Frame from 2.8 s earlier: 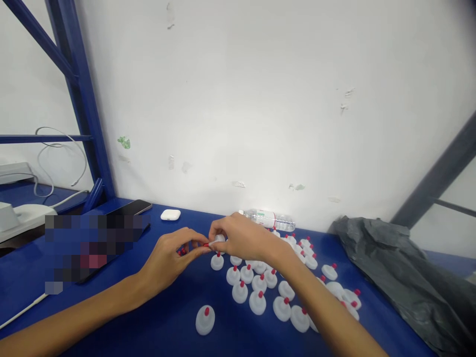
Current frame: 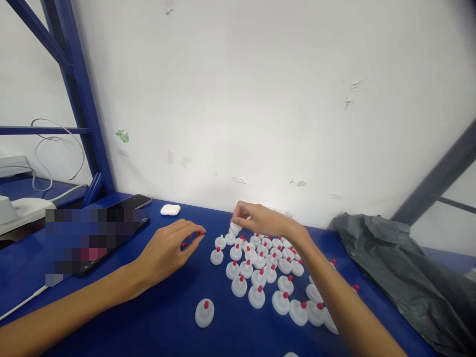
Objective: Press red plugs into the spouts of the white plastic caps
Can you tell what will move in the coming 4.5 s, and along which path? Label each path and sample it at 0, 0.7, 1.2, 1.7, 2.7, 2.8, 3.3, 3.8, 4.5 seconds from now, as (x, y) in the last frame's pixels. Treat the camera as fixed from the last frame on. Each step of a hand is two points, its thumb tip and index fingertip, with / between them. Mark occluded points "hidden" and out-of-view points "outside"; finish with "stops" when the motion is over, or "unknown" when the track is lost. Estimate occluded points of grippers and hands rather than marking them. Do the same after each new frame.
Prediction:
white plastic spout cap: (235, 228) (220, 236) (220, 236) (210, 232) (203, 237) (201, 238) (244, 228) hidden hidden
white plastic spout cap: hidden hidden hidden hidden hidden hidden (234, 231) (234, 231) (214, 226)
small red plug: (202, 233) (210, 241) (209, 241) (202, 236) hidden hidden (246, 222) hidden hidden
left hand: (201, 237)/(204, 234) (203, 246)/(216, 241) (202, 239)/(214, 242) (203, 235)/(215, 224) (205, 237)/(209, 235) (204, 229)/(212, 228) (190, 239)/(186, 244) (193, 237)/(194, 241) (203, 229)/(205, 228)
right hand: (234, 222)/(237, 223) (208, 249)/(215, 241) (208, 247)/(215, 242) (202, 239)/(201, 240) (201, 241)/(196, 243) (201, 235)/(198, 237) (247, 225)/(246, 225) (236, 227)/(237, 227) (210, 228)/(209, 227)

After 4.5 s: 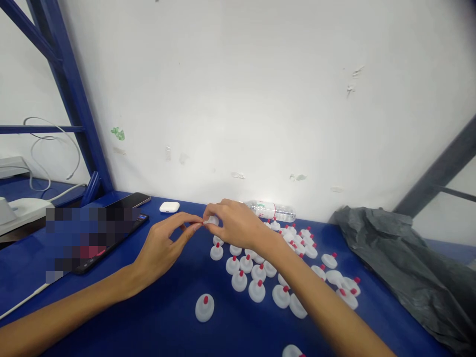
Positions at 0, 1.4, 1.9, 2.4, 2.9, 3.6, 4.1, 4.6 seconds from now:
white plastic spout cap: (212, 222) (236, 208) (230, 227) (230, 227) hidden hidden hidden hidden
white plastic spout cap: (229, 236) (229, 236) (229, 236) (223, 221) (211, 222) (197, 222) (195, 229) (230, 225)
small red plug: (202, 223) (236, 202) hidden hidden hidden hidden hidden hidden
small red plug: hidden hidden hidden (201, 223) (203, 223) hidden hidden (227, 217)
left hand: (200, 225)/(203, 224) (190, 237)/(180, 239) (198, 233)/(191, 238) (202, 222)/(204, 223) (203, 225)/(202, 226) (197, 220)/(206, 226) (199, 221)/(207, 228) (197, 242)/(196, 244)
right hand: (208, 224)/(207, 223) (236, 204)/(234, 206) (230, 219)/(232, 218) (225, 219)/(223, 220) (207, 226)/(206, 226) (192, 223)/(192, 226) (196, 226)/(196, 226) (225, 222)/(229, 221)

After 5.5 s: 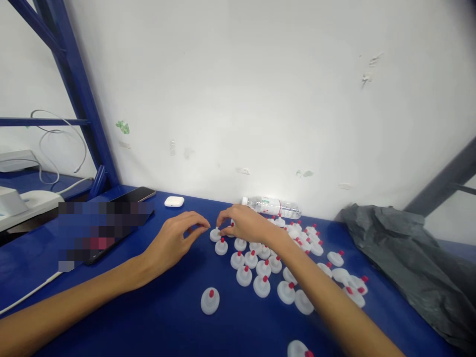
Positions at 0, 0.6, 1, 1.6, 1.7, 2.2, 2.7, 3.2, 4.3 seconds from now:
white plastic spout cap: (216, 235) (206, 231) (207, 230) (202, 228) (201, 231) (201, 231) (202, 225) (202, 221) (201, 227)
left hand: (206, 228)/(209, 229) (203, 223)/(206, 223) (207, 222)/(207, 222) (208, 221)/(214, 223) (208, 223)/(211, 230) (208, 224)/(211, 228) (206, 217)/(213, 219) (210, 222)/(213, 214) (211, 233)/(218, 226)
right hand: (221, 234)/(218, 230) (207, 229)/(207, 230) (207, 226)/(209, 227) (205, 224)/(202, 224) (204, 225)/(201, 226) (205, 227)/(204, 229) (207, 223)/(210, 224) (209, 224)/(213, 223) (206, 234)/(210, 233)

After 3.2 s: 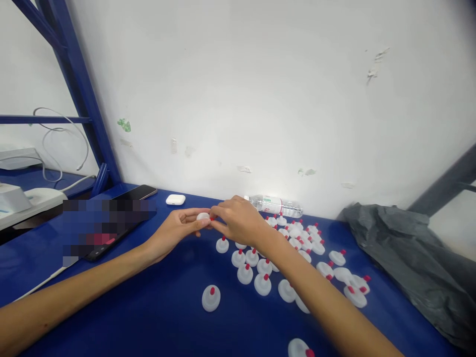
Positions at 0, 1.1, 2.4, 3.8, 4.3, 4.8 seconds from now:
white plastic spout cap: (203, 218) (202, 225) (210, 249) stops
left hand: (211, 219)/(214, 212) (211, 231)/(219, 223) (218, 238)/(217, 247) (218, 238)/(221, 238) (221, 253)/(226, 225) (220, 257)/(229, 229)
right hand: (210, 222)/(214, 221) (206, 231)/(211, 230) (297, 180)/(300, 197) (342, 213)/(328, 225) (316, 206)/(300, 212) (310, 209)/(297, 213)

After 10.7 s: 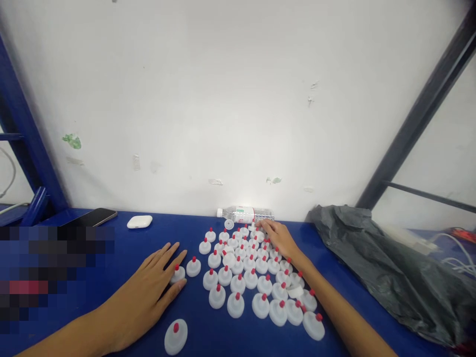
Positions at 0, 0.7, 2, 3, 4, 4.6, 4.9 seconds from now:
white plastic spout cap: (178, 275) (178, 275) (169, 263) (170, 265) (197, 311) (323, 251) (317, 271)
small red plug: (177, 268) (177, 268) (169, 253) hidden hidden (180, 262) (176, 266)
left hand: (184, 281)/(188, 253) (180, 286)/(189, 253) (178, 261)/(184, 255) (175, 264)/(172, 280) (173, 312)/(192, 305) (179, 263)/(184, 268) (177, 267)/(185, 263)
right hand: (263, 221)/(255, 227) (263, 222)/(255, 227) (263, 222)/(255, 227) (288, 205)/(275, 214) (178, 329)/(187, 300) (314, 248)/(321, 249) (311, 264)/(316, 270)

